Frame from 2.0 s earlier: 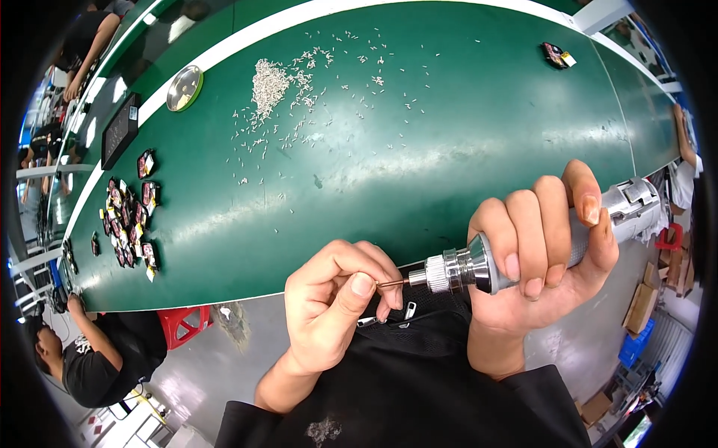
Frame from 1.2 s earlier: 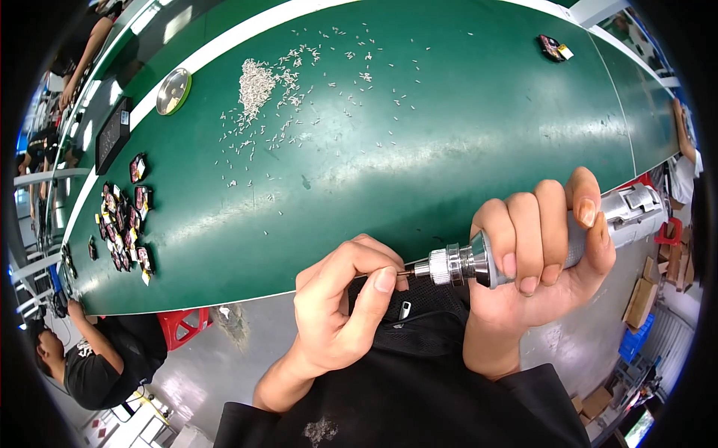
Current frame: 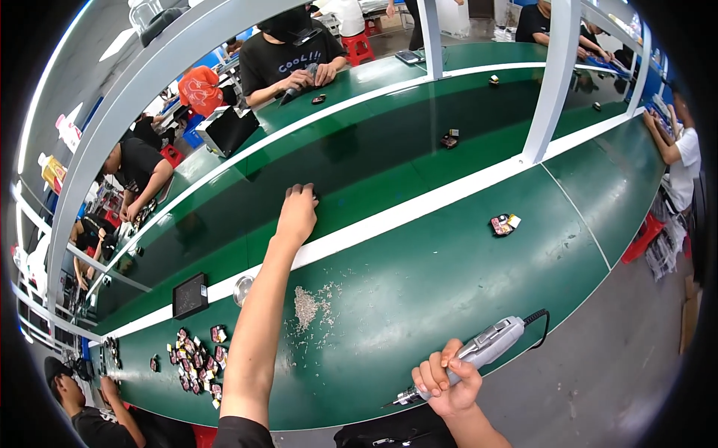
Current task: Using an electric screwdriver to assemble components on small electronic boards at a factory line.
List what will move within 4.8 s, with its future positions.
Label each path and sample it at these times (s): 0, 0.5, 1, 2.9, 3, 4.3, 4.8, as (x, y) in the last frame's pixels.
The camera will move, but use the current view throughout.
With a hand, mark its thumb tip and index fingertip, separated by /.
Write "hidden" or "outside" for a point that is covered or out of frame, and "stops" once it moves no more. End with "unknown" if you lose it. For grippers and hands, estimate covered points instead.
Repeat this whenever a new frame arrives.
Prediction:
silver electric screwdriver: (468, 357) (478, 368) (468, 390) (444, 378) (442, 376) (426, 389) (430, 403)
small black electronic module with battery: (314, 199) (386, 384) (374, 374) (399, 392) stops
left hand: (312, 203)/(309, 186) (365, 388)/(390, 367) (380, 402)/(393, 376) (383, 410)/(390, 394) stops
right hand: (455, 360)/(447, 363) (459, 372)/(451, 377) (463, 389)/(455, 393) (467, 362)/(445, 366) (462, 360)/(444, 365) (394, 401)/(402, 390) (417, 436)/(416, 420)

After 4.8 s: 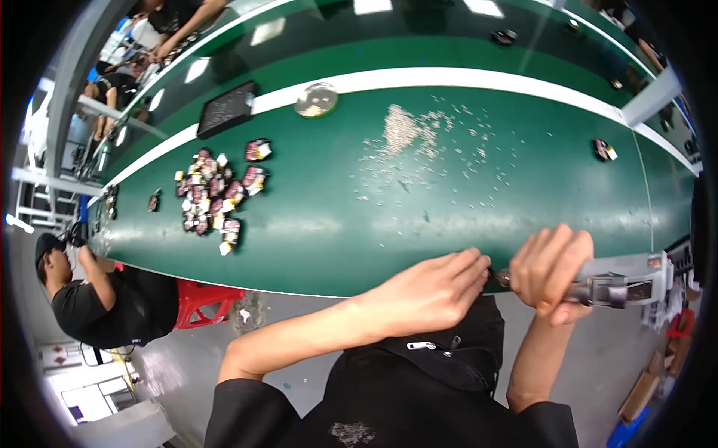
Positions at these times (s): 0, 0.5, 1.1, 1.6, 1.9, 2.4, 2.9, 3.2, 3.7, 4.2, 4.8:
silver electric screwdriver: (583, 282) (577, 255) (570, 253) (574, 257) (569, 258) (571, 257) (573, 259) (571, 263) (577, 269) (572, 282) (574, 290)
left hand: (458, 294)/(477, 270) (249, 181)/(238, 155) (339, 186)/(352, 172) (324, 166)/(325, 171) (312, 171)/(315, 176) (342, 187)/(348, 176) (345, 186)/(356, 175) (391, 228)/(403, 222) (444, 272)/(455, 263) (465, 292)/(475, 298) (466, 295)/(471, 301)
right hand: (556, 329)/(550, 307) (592, 241)/(584, 245) (582, 242)/(576, 246) (582, 242)/(577, 246) (582, 240)/(576, 244) (586, 240)/(579, 244) (584, 245)/(577, 249) (589, 244)/(583, 246) (604, 244)/(600, 249) (616, 263)/(608, 259) (617, 282)/(605, 277)

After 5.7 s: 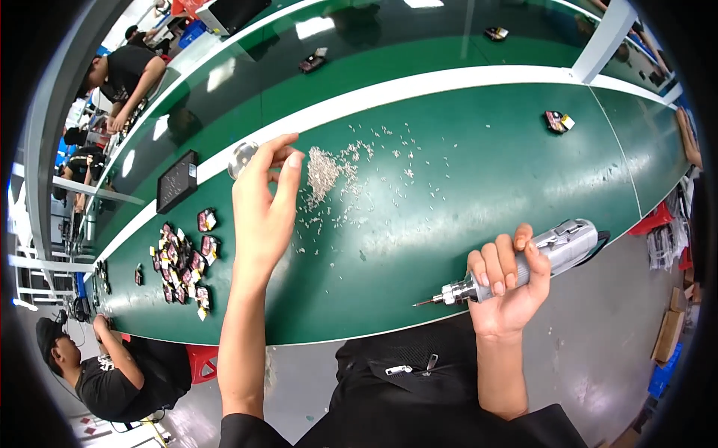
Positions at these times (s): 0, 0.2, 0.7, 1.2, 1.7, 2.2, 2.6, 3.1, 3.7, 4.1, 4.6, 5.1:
silver electric screwdriver: (522, 267) (519, 263) (517, 256) (521, 264) (508, 307) (482, 318) (489, 313) (544, 288) (522, 273) (518, 278) (551, 268) (525, 262)
small black electronic module with battery: (313, 60) (313, 60) (305, 62) (363, 151) (430, 283) (438, 288) (444, 293) (442, 297) (441, 297) (445, 297) (351, 292) hidden
left hand: (294, 157)/(294, 139) (300, 101)/(291, 88) (299, 72)/(296, 52) (337, 164)/(376, 122) (398, 301)/(426, 265) (412, 300)/(429, 278) (420, 313)/(428, 287) (413, 317)/(429, 290) (414, 318)/(430, 289) (420, 312)/(434, 292) (331, 305)/(337, 270) (199, 254)/(189, 229)
right hand: (537, 243)/(528, 249) (520, 249)/(511, 252) (504, 253)/(499, 254) (516, 258)/(507, 262) (505, 304)/(497, 310) (459, 323)/(454, 324) (462, 317)/(457, 319) (575, 270)/(549, 268) (540, 254)/(517, 263) (481, 285)/(489, 276) (583, 278)/(577, 272) (531, 260)/(524, 261)

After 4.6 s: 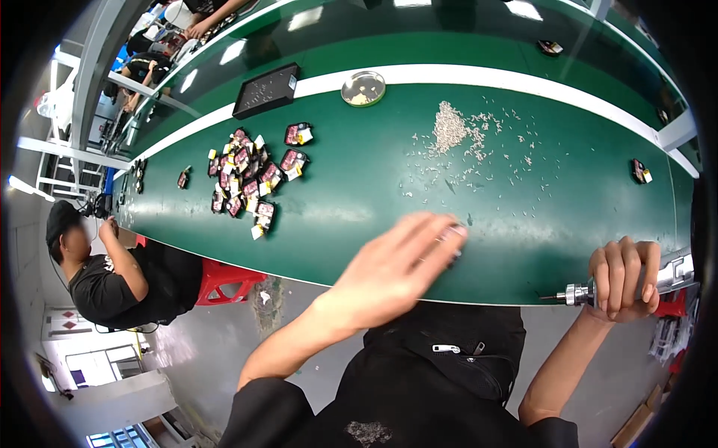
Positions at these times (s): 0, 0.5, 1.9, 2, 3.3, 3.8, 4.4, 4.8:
silver electric screwdriver: (628, 283) (601, 276) (602, 281) (602, 283) (603, 296) (596, 277) (594, 269) (594, 267)
small black electronic module with battery: (454, 253) hidden (278, 139) stops
small black electronic module with battery: (550, 47) (550, 47) (550, 47) (550, 47) (550, 47) (550, 47) (495, 25) (483, 22)
left hand: (421, 261)/(450, 226) (282, 166)/(283, 136) (399, 204)/(397, 210) (411, 215)/(406, 223) (517, 299)/(508, 295) (462, 70)/(457, 59) (465, 42)/(456, 23) (459, 41)/(444, 21)
right hand: (649, 297)/(642, 294) (607, 275)/(599, 276) (614, 275)/(606, 279) (615, 275)/(608, 278) (643, 287)/(635, 284) (595, 268)/(590, 268) (586, 268)/(582, 266) (585, 263)/(582, 262)

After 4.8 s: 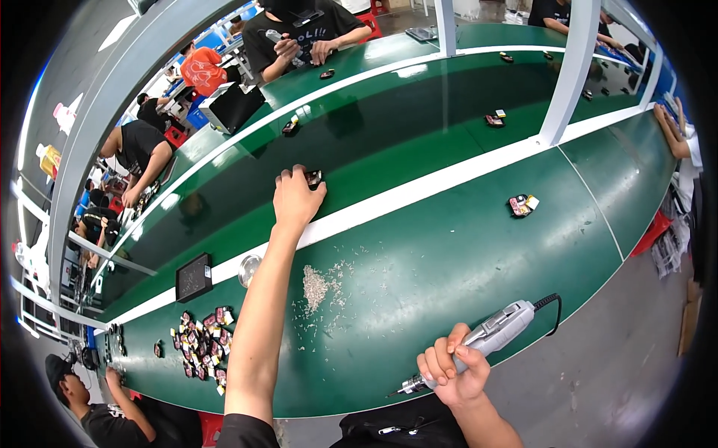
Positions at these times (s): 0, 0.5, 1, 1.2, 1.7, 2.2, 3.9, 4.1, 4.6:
silver electric screwdriver: (472, 346) (472, 352) (474, 377) (464, 385) (453, 393) (454, 391) (467, 372) stops
small black electronic module with battery: (313, 178) (306, 190) (403, 383) (405, 382) (410, 381) (417, 381) (419, 388) stops
left hand: (318, 185)/(302, 170) (311, 194)/(306, 180) (387, 390)/(404, 368) (388, 393)/(408, 371) (396, 391)/(408, 372) (404, 395)/(413, 377) (402, 402)/(411, 384) (405, 397)/(408, 385) (403, 403)/(407, 387)
right hand: (461, 347)/(455, 350) (461, 349)/(456, 352) (474, 373)/(469, 378) (465, 383)/(459, 387) (442, 401)/(436, 403) (435, 398)/(430, 398) (492, 359)/(477, 364) stops

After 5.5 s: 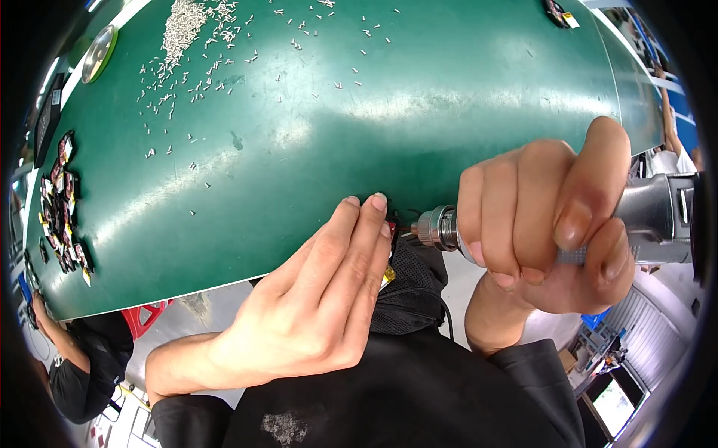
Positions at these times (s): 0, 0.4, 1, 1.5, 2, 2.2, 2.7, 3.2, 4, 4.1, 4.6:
silver electric screwdriver: (567, 224) (594, 273) (607, 245) (549, 181) (541, 187) (543, 189) (541, 181) (584, 246) (585, 290) (581, 272) (558, 185)
small black electronic module with battery: (390, 244) (397, 245) (251, 216) (40, 189) hidden hidden hidden hidden hidden hidden hidden
left hand: (339, 265)/(368, 225) (349, 289)/(366, 234) (226, 239)/(226, 201) (69, 205)/(46, 184) (140, 117)/(133, 102) (143, 114)/(139, 105) (117, 181)/(129, 188) (296, 264)/(298, 257) (343, 287)/(352, 292) (348, 272)/(351, 278) (181, 158)/(232, 117)
right hand: (635, 247)/(584, 223) (528, 338)/(542, 280) (634, 300)/(624, 268) (570, 186)/(553, 184) (564, 180)/(547, 180) (564, 184)/(549, 184) (563, 168)/(549, 173) (657, 217)/(649, 225) (662, 294)/(653, 272) (653, 275)/(640, 257) (587, 158)/(578, 158)

